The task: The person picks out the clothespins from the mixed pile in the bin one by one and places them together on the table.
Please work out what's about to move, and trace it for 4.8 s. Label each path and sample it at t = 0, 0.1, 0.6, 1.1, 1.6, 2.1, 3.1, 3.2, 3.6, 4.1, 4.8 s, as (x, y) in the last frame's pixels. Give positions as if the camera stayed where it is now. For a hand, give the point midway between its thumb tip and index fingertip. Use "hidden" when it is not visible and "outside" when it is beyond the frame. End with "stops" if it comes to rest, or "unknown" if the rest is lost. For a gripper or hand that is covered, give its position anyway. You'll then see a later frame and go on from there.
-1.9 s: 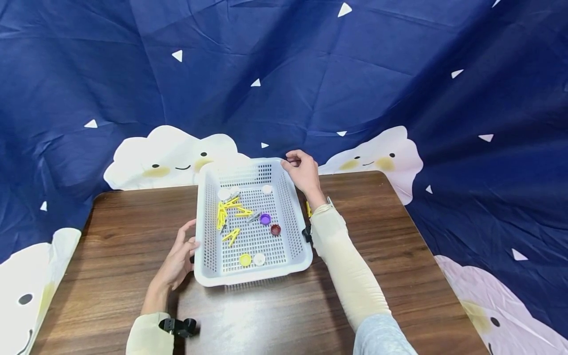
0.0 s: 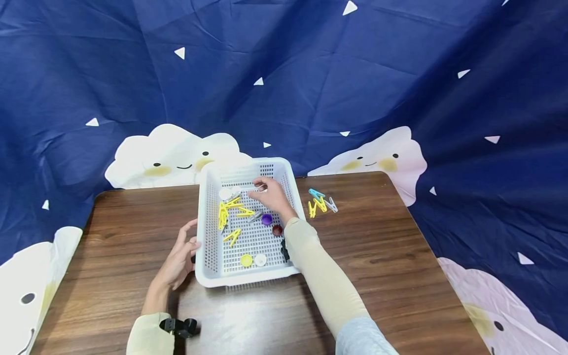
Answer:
yellow clothespin: (233, 203) (233, 203) (233, 203) (233, 203) (233, 203) (233, 204) (236, 201) (237, 200) (239, 195) (240, 189) (246, 181)
right hand: (258, 188) (256, 189) (249, 196) (245, 201) (243, 202) (244, 205) (246, 202) (247, 201) (249, 197) (250, 191) (256, 183)

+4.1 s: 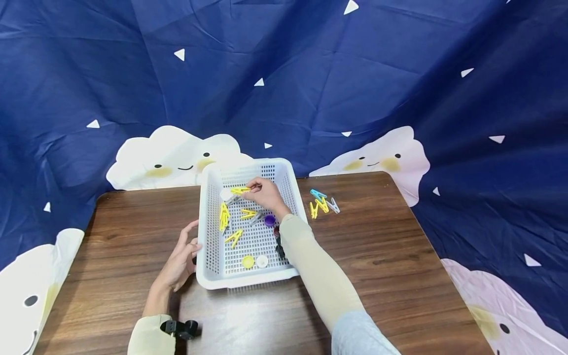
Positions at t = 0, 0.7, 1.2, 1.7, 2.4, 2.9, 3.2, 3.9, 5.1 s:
yellow clothespin: (240, 190) (247, 182) (254, 177) (268, 171) (282, 165) (290, 162) (300, 162) (315, 172) (330, 188)
right hand: (251, 192) (257, 184) (265, 180) (277, 174) (292, 168) (300, 166) (310, 166) (323, 175) (338, 191)

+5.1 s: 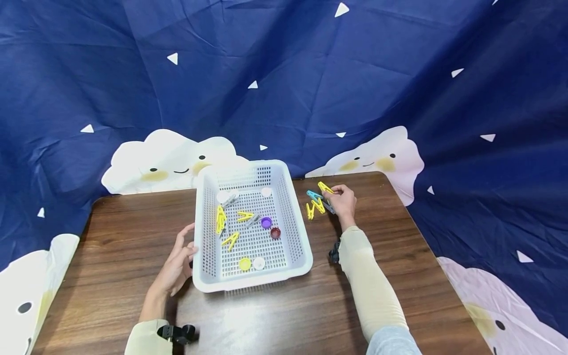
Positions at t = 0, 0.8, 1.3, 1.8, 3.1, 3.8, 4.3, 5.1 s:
right hand: (333, 192) (335, 198) (335, 199) (335, 198) (336, 188) (327, 179) (320, 170) (309, 159)

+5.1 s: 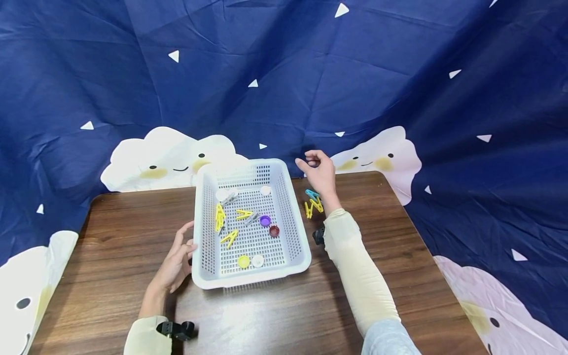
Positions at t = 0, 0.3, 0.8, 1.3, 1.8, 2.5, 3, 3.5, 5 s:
right hand: (308, 158) (300, 157) (286, 160) (279, 167) (265, 177) (247, 189) (245, 194) (241, 196) (238, 202)

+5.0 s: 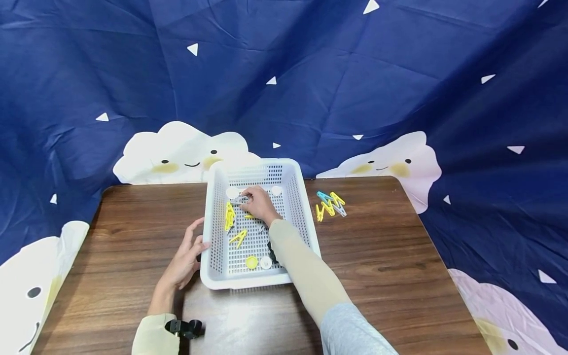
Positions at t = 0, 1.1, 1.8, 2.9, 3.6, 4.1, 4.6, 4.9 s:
gray clothespin: (240, 200) (244, 197) (248, 192) (260, 181) (271, 174) (280, 169) (287, 165) (291, 163)
right hand: (248, 201) (252, 198) (256, 193) (268, 181) (278, 175) (288, 171) (294, 166) (298, 166)

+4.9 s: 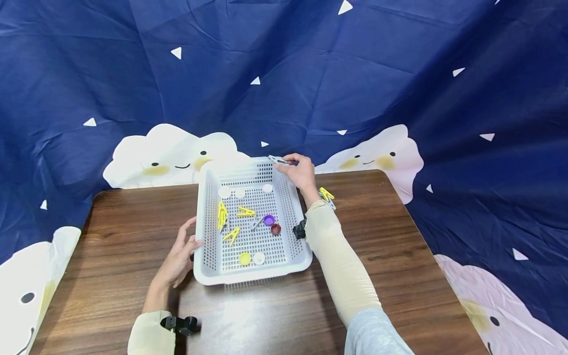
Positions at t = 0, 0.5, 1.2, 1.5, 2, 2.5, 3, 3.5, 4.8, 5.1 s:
gray clothespin: (279, 160) (287, 159) (300, 163) (306, 165) (313, 171) (316, 177) (318, 184) stops
right hand: (286, 163) (294, 161) (307, 165) (314, 167) (322, 174) (326, 180) stops

